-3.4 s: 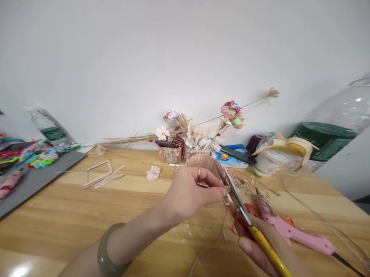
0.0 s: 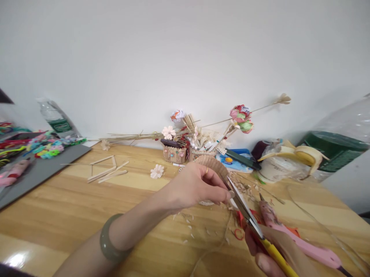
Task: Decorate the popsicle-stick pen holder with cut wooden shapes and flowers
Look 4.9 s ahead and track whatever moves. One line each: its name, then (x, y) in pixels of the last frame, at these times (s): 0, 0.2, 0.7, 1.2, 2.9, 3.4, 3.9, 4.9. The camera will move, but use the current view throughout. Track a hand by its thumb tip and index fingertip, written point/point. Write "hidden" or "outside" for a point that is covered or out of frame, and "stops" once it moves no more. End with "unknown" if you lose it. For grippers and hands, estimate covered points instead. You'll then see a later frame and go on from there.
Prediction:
scissors with red and yellow handles: hidden hidden hidden hidden (350, 234) hidden hidden (363, 234)
small pale wooden piece: (232, 195) (232, 195) (232, 195) (233, 193) (244, 219) (221, 185) (218, 207) (259, 231)
left hand: (233, 199)/(227, 197) (234, 199)/(227, 198) (234, 200)/(228, 198) (238, 196)/(232, 195) (254, 227)/(242, 223) (224, 187)/(219, 189) (217, 207)/(215, 211) (261, 231)/(258, 232)

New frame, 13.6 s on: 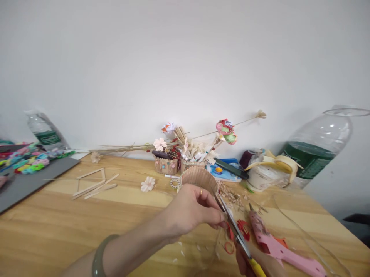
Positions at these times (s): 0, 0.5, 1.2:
scissors with red and yellow handles: hidden (275, 223) (287, 214)
left hand: (230, 221)/(222, 218) (230, 221)/(222, 219) (235, 221)/(230, 223)

